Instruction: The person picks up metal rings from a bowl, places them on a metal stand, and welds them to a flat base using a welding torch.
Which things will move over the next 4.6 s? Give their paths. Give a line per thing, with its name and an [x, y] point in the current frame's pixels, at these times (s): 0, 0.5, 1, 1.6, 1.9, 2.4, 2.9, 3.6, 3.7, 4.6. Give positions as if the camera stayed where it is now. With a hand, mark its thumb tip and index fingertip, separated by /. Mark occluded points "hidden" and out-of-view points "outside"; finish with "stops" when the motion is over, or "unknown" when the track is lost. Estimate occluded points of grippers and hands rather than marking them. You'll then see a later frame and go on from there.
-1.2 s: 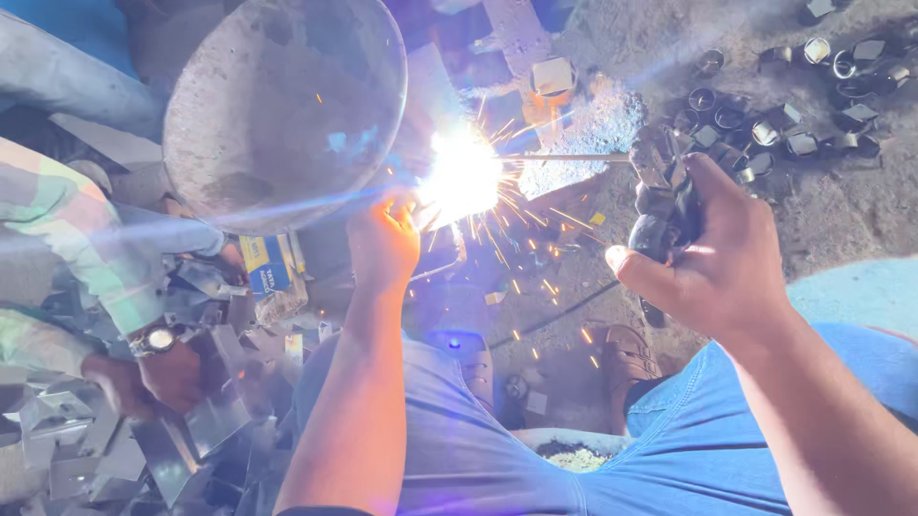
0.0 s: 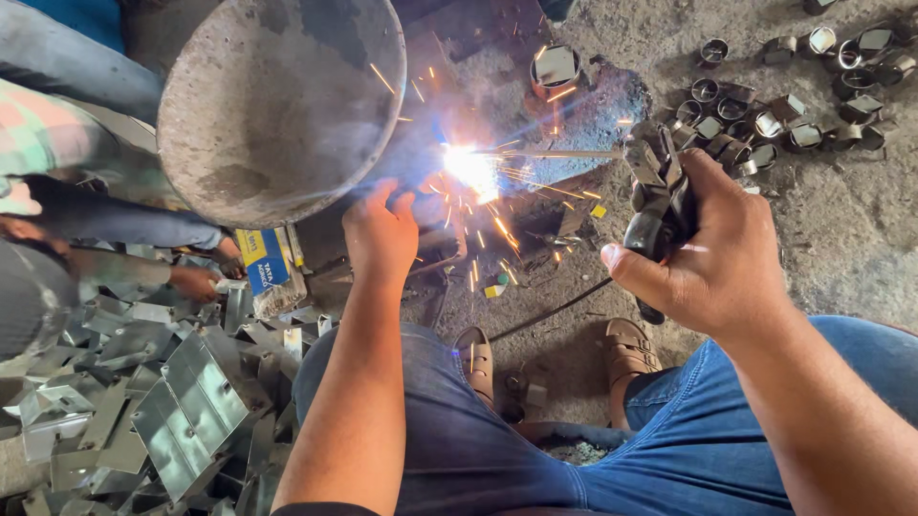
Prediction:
black welding torch with electrode: [657, 212] [658, 214] [662, 218] [651, 216] [649, 214] [753, 170] [890, 150] outside outside [905, 147]
metal ring with pin: [430, 169] [432, 169] [434, 168] [430, 171] [427, 173] [429, 172] [472, 226] hidden hidden hidden
metal ring with pin: [555, 69] [555, 69] [555, 69] [555, 69] [555, 69] [555, 69] [555, 69] [550, 67] [550, 72] [486, 189]
left hand: [405, 196]/[396, 184] [398, 190]/[380, 171] [407, 194]/[394, 183] [404, 195]/[399, 185] [403, 197]/[400, 189] [404, 198]/[397, 194] [464, 181]/[465, 183] [566, 82]/[515, 53] [571, 87]/[520, 55] [474, 175]/[473, 175]
right hand: [616, 250]/[651, 208] [618, 246]/[649, 200] [613, 248]/[657, 209] [607, 252]/[652, 219] [605, 254]/[650, 221] [696, 176]/[741, 147] [916, 114]/outside outside outside outside

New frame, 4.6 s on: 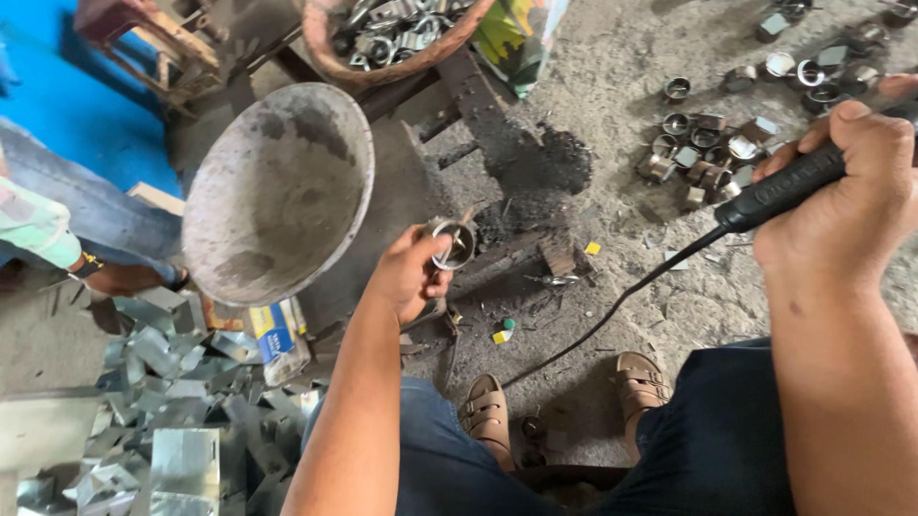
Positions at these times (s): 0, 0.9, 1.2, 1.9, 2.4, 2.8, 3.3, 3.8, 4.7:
black welding torch with electrode: [806, 172] [574, 246] [563, 256] [553, 263] [551, 263] [555, 256] [562, 252] [552, 255] [603, 225]
metal ring with pin: [452, 245] [389, 232] [390, 228] [386, 229] [390, 237] [389, 230] [389, 225] [387, 228] [391, 219]
left hand: [442, 233]/[443, 232] [377, 262]/[353, 220] [376, 254]/[362, 231] [370, 257]/[364, 229] [371, 257]/[361, 228] [372, 257]/[360, 230] [372, 255]/[357, 230] [372, 256]/[358, 224] [373, 247]/[360, 231]
right hand: [842, 131]/[873, 100] [531, 274]/[582, 245] [526, 281]/[569, 253] [523, 297]/[550, 254] [525, 300]/[546, 259] [522, 292]/[552, 256] [525, 279]/[560, 242] [520, 290]/[549, 253] [549, 250]/[586, 212]

